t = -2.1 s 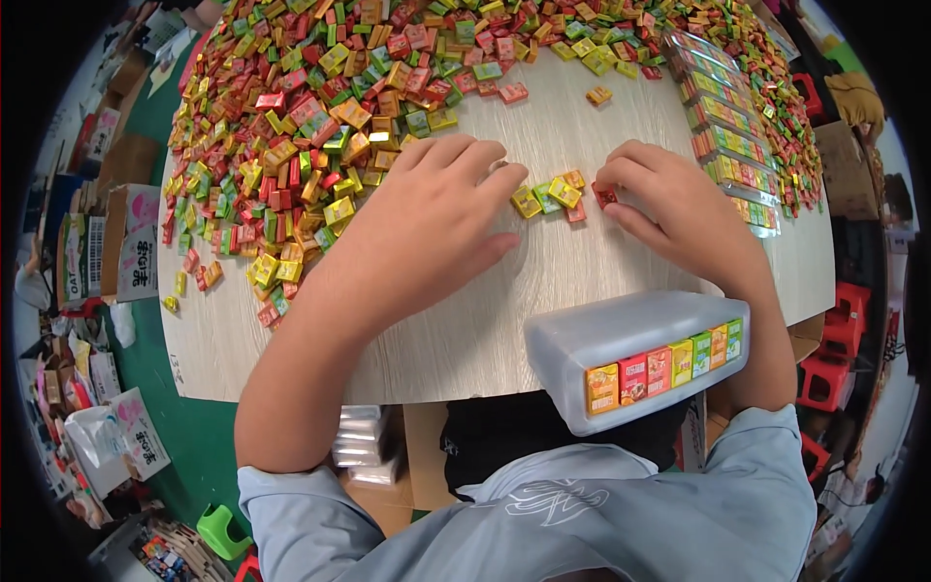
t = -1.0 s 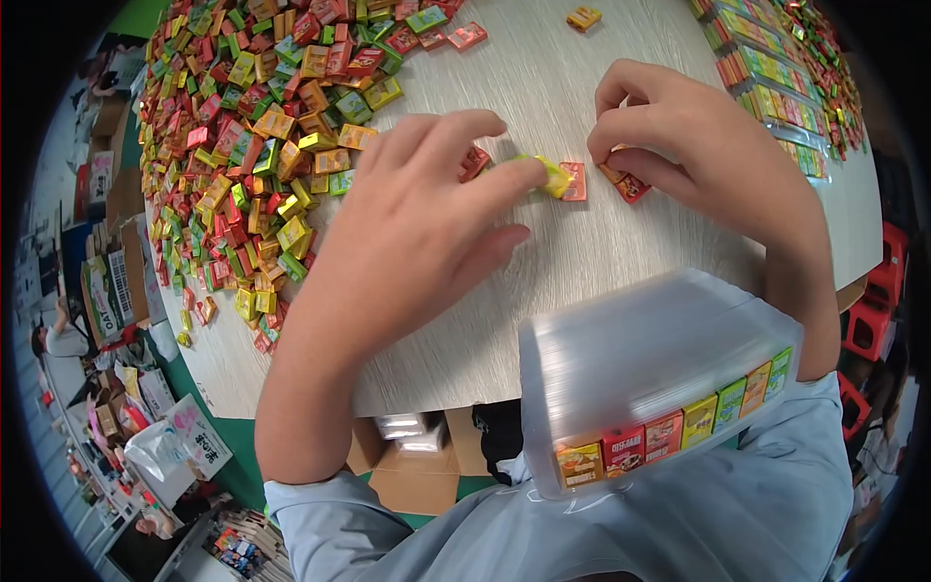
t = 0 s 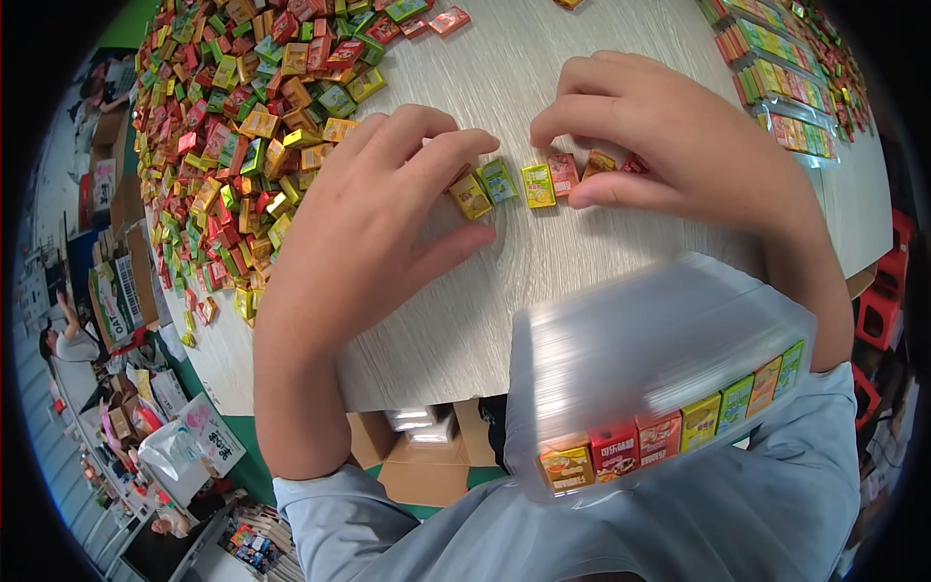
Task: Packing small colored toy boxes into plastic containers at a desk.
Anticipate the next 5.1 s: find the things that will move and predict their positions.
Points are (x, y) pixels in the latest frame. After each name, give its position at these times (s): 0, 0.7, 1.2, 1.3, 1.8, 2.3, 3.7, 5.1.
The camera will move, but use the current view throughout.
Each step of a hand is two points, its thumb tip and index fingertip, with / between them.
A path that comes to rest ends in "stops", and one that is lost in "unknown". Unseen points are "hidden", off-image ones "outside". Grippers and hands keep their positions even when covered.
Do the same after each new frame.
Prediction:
small red toy box: hidden (435, 215) (429, 205) (438, 205) (452, 205) (466, 206) (460, 199) hidden
small yellow toy box: (470, 196) (470, 196) (470, 196) (466, 184) (476, 195) (483, 193) (483, 193) (621, 152)
small orange toy box: (598, 166) (598, 173) (581, 171) (580, 172) (583, 170) (591, 163) stops
small dark red toy box: (634, 164) (634, 164) (608, 172) (608, 173) (609, 169) stops
left hand: (466, 221)/(487, 149) (438, 243)/(450, 145) (446, 233)/(463, 154) (455, 228)/(471, 154) (475, 221)/(476, 165) (489, 222)/(487, 154) (494, 217)/(484, 158) (592, 166)/(596, 120)
right hand: (583, 201)/(558, 140) (626, 217)/(597, 121) (609, 202)/(571, 143) (599, 204)/(566, 144) (558, 201)/(556, 143) (722, 252)/(722, 104) (668, 460)/(687, 372) (652, 465)/(676, 396)

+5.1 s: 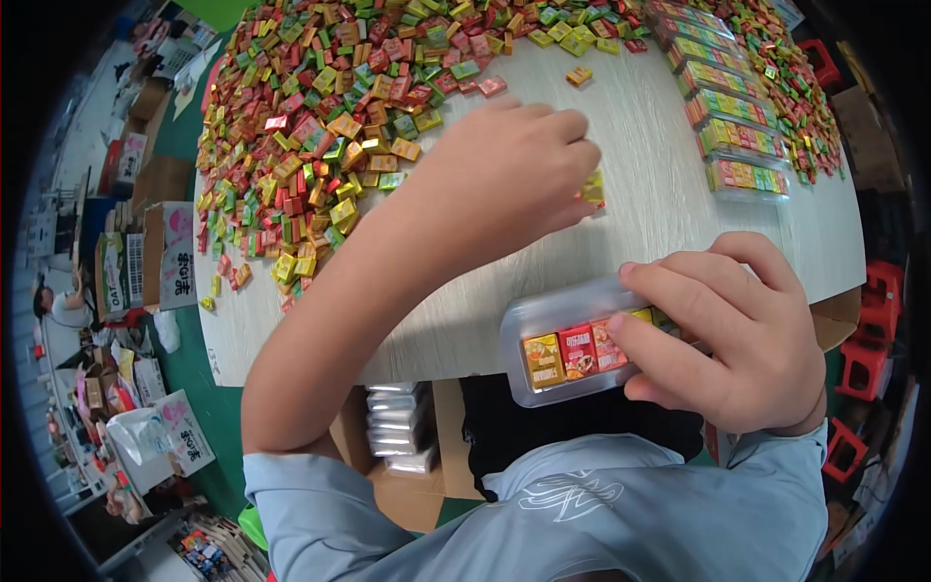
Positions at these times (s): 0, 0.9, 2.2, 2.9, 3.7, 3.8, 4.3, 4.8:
small red toy box: hidden (490, 193) (482, 211) (482, 209) (478, 213) (478, 213) (561, 207) (629, 209)
small yellow toy box: (592, 188) (622, 202) (622, 202) (622, 202) (622, 202) (622, 202) (644, 205) (676, 232)
small pink toy box: (546, 202) (546, 202) (546, 202) (570, 199) (624, 196) (611, 190) (603, 189) (603, 189)
left hand: (573, 200)/(577, 167) (503, 213)/(513, 170) (494, 233)/(515, 174) (488, 232)/(512, 173) (483, 233)/(509, 174) (480, 234)/(508, 175) (568, 222)/(582, 185) (636, 226)/(640, 193)
right hand: (616, 397)/(626, 331) (608, 404)/(637, 346) (641, 227)/(630, 161) (587, 218)/(577, 182) (642, 212)/(638, 185) (629, 205)/(627, 180) (654, 232)/(648, 193) (677, 250)/(681, 219)

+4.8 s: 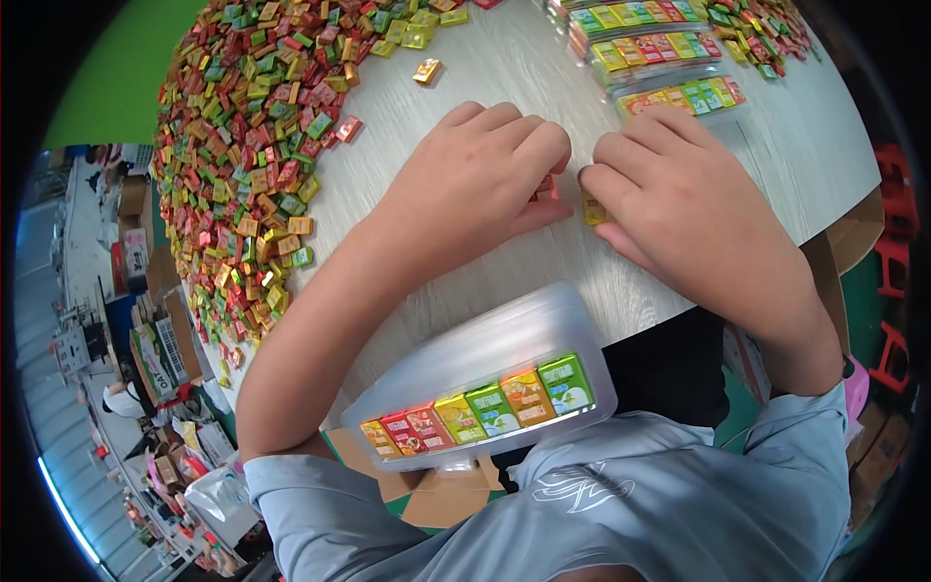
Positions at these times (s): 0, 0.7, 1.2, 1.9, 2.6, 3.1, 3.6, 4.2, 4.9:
clear tray filled with colored boxes: (473, 415) (473, 415) (473, 415) (473, 415) (473, 415) (466, 351) (454, 356) (427, 327) (463, 341)
small red toy box: (547, 188) hidden hidden (565, 167) (499, 176) (492, 180) stops
small yellow toy box: (594, 208) (425, 232) (372, 258) (386, 262) hidden hidden hidden hidden hidden
small pink toy box: (494, 183) (494, 183) (494, 183) (494, 183) (458, 199) (452, 205) stops
small orange toy box: (470, 197) (470, 197) (470, 197) (470, 197) (437, 207) (434, 215) stops
small dark red toy box: hidden hidden hidden (534, 175) (477, 189) stops
left hand: (559, 205)/(542, 171) (430, 259)/(409, 210) (292, 243)/(280, 205) (431, 257)/(416, 206) (449, 232)/(435, 184) (438, 232)/(431, 190) (434, 229)/(424, 187) (514, 233)/(497, 166) (414, 219)/(404, 171)
right hand: (617, 220)/(603, 185) (471, 227)/(435, 205) (419, 251)/(385, 226) (559, 192)/(521, 145) (489, 194)/(468, 154) (534, 418)/(513, 374) (517, 408)/(508, 374) (556, 425)/(558, 410) (543, 406)/(555, 361)

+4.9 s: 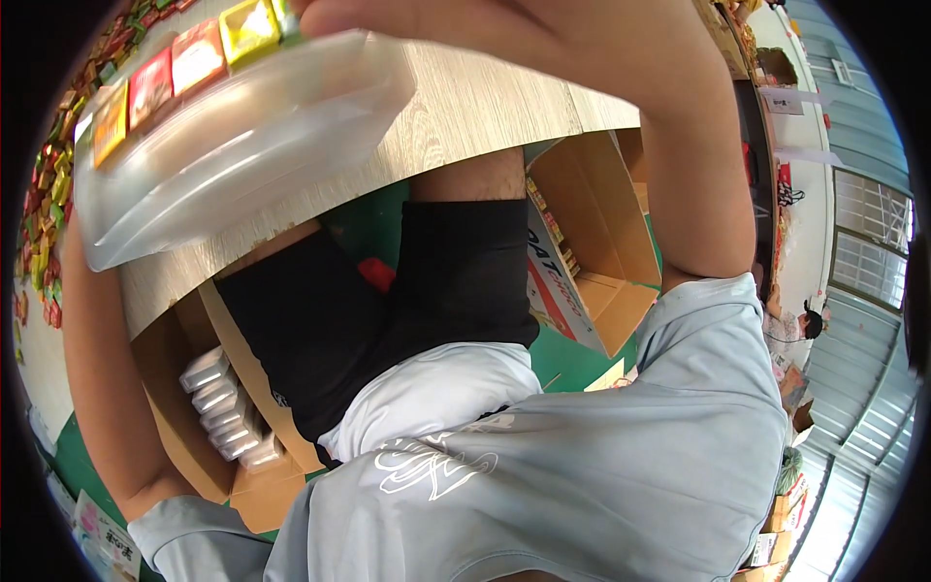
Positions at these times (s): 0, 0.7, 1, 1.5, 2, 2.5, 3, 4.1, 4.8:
clear tray filled with colored boxes: (247, 36) (496, 1) outside outside stops
left hand: (210, 81)/(221, 30) (211, 92)/(217, 47) (218, 93)/(219, 50) (221, 102)/(226, 49) (222, 102)/(224, 51) (225, 88)/(221, 53) (225, 86)/(222, 51) (195, 103)/(211, 56) (177, 110)/(193, 59)
right hand: (335, 28)/outside (558, 8)/outside (536, 20)/outside (518, 12)/outside (510, 10)/outside (504, 8)/outside outside (262, 66)/(257, 42) (220, 83)/(224, 62)

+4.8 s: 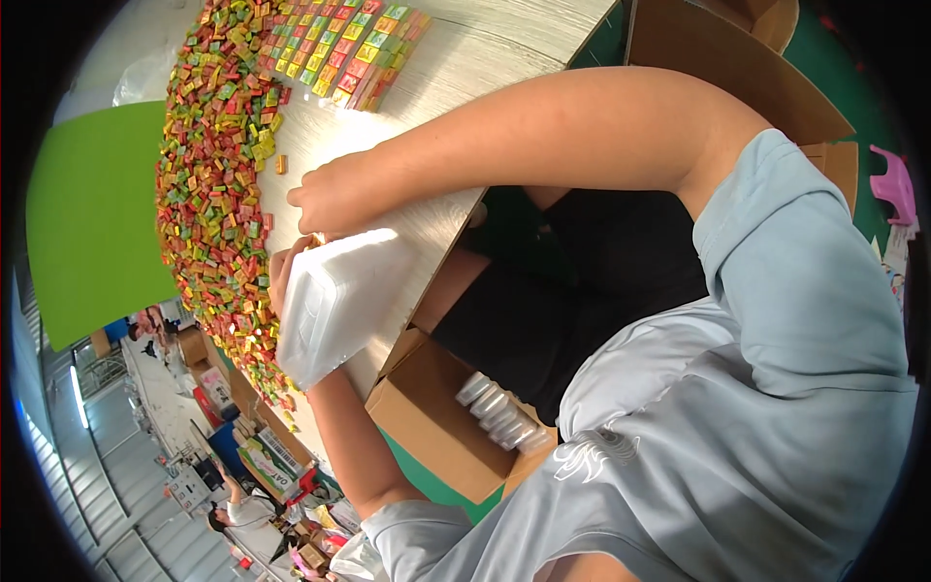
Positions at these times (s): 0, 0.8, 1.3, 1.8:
left hand: (327, 264)/(309, 238) (234, 280)/(214, 261) (269, 347)/(239, 327) (301, 333)/(275, 315)
right hand: (334, 242)/(326, 227) (246, 273)/(238, 257) (291, 329)/(281, 314) (315, 302)/(308, 285)

